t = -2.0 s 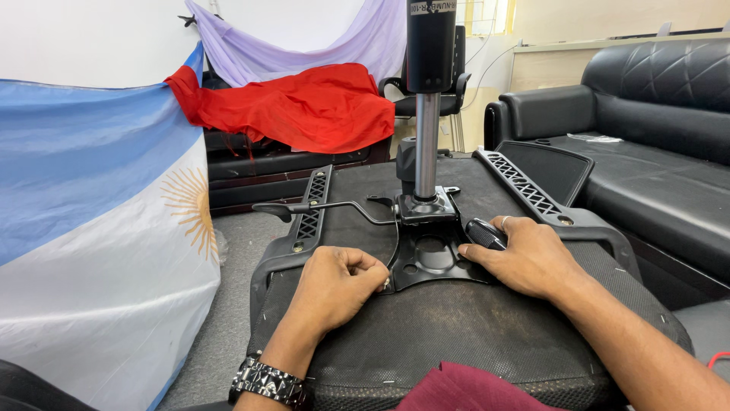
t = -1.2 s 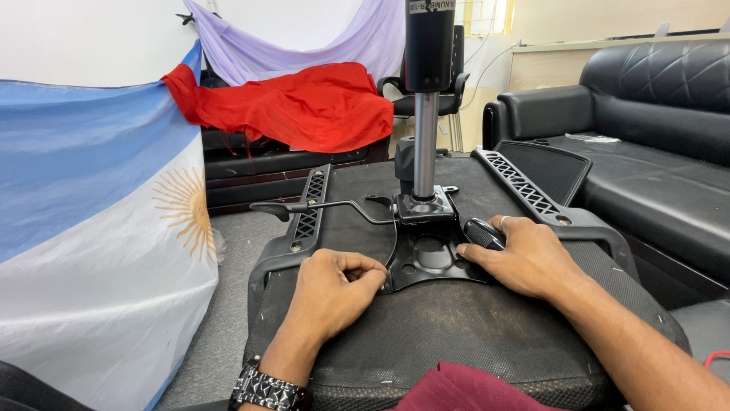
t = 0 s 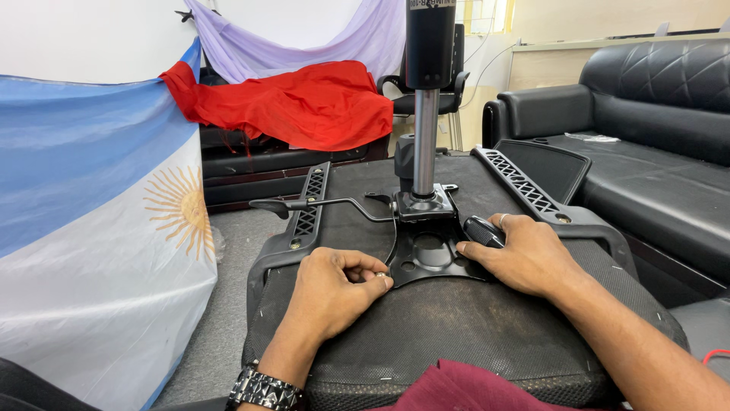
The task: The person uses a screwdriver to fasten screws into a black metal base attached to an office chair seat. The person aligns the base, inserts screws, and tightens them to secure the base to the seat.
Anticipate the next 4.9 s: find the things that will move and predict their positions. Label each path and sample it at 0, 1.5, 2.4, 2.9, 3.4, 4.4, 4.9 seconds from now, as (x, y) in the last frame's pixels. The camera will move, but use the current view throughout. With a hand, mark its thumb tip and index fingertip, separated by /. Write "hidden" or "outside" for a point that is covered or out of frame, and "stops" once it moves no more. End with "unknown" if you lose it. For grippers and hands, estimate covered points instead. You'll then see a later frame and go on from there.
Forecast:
black-handled screwdriver: (490, 236) (526, 272) (396, 183) (392, 186) (383, 183) stops
right hand: (460, 248)/(488, 232) (489, 264)/(471, 219) (383, 166)/(417, 84) (377, 169)/(408, 86) (384, 164)/(381, 86) (367, 157)/(380, 100) (359, 159)/(378, 103)

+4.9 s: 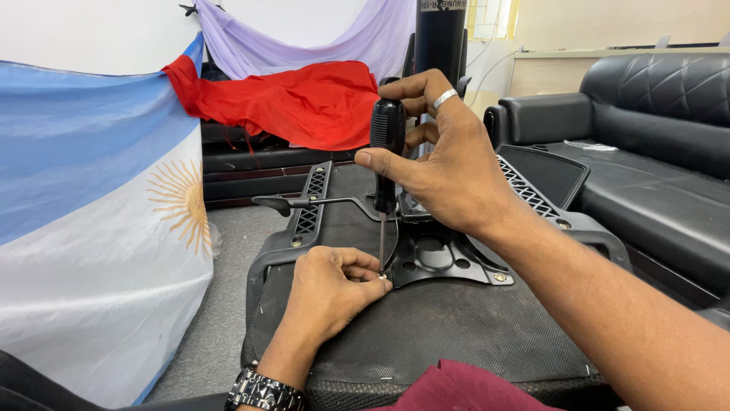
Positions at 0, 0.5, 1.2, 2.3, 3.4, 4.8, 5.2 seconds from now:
right hand: (365, 157)/(386, 100) (361, 155)/(379, 99) (373, 153)/(379, 93) (364, 158)/(384, 101) (372, 155)/(376, 89) (367, 156)/(382, 101) (367, 156)/(391, 99)

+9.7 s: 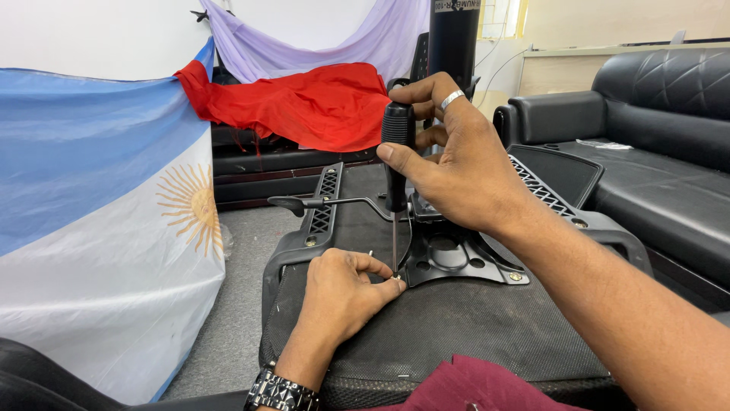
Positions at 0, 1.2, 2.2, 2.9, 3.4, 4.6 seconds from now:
black-handled screwdriver: (396, 188) (399, 188) (402, 190) (422, 187) (420, 189) (415, 190)
right hand: (385, 152)/(398, 101) (388, 156)/(398, 97) (392, 161)/(407, 104) (422, 161)/(440, 98) (418, 163)/(438, 101) (410, 165)/(426, 101)

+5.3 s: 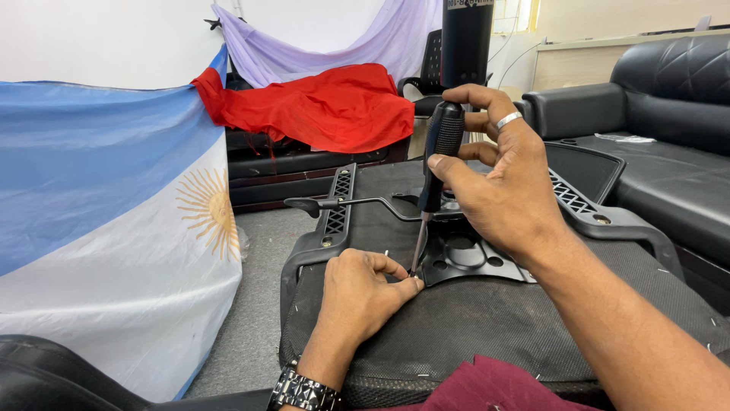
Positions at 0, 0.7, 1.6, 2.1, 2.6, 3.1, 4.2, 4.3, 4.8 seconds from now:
black-handled screwdriver: (432, 188) (432, 190) (429, 191) (425, 195) (420, 196) (422, 197) stops
right hand: (432, 162)/(445, 98) (428, 163)/(448, 99) (425, 165)/(443, 101) (418, 170)/(440, 103) (420, 169)/(434, 99) (420, 170)/(434, 102) (418, 171)/(436, 100) stops

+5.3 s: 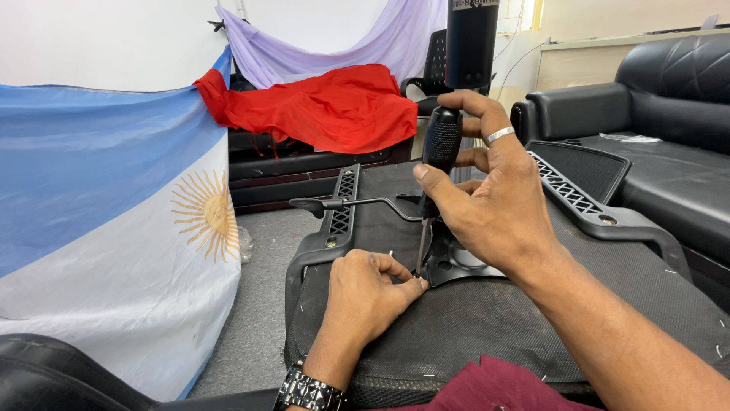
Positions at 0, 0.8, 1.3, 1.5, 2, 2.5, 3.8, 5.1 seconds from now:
right hand: (420, 174)/(445, 100) (411, 173)/(432, 104) (417, 169)/(430, 105) (415, 169)/(431, 108) (418, 170)/(432, 109) (422, 168)/(431, 107) (410, 166)/(421, 109) (410, 175)/(424, 110)

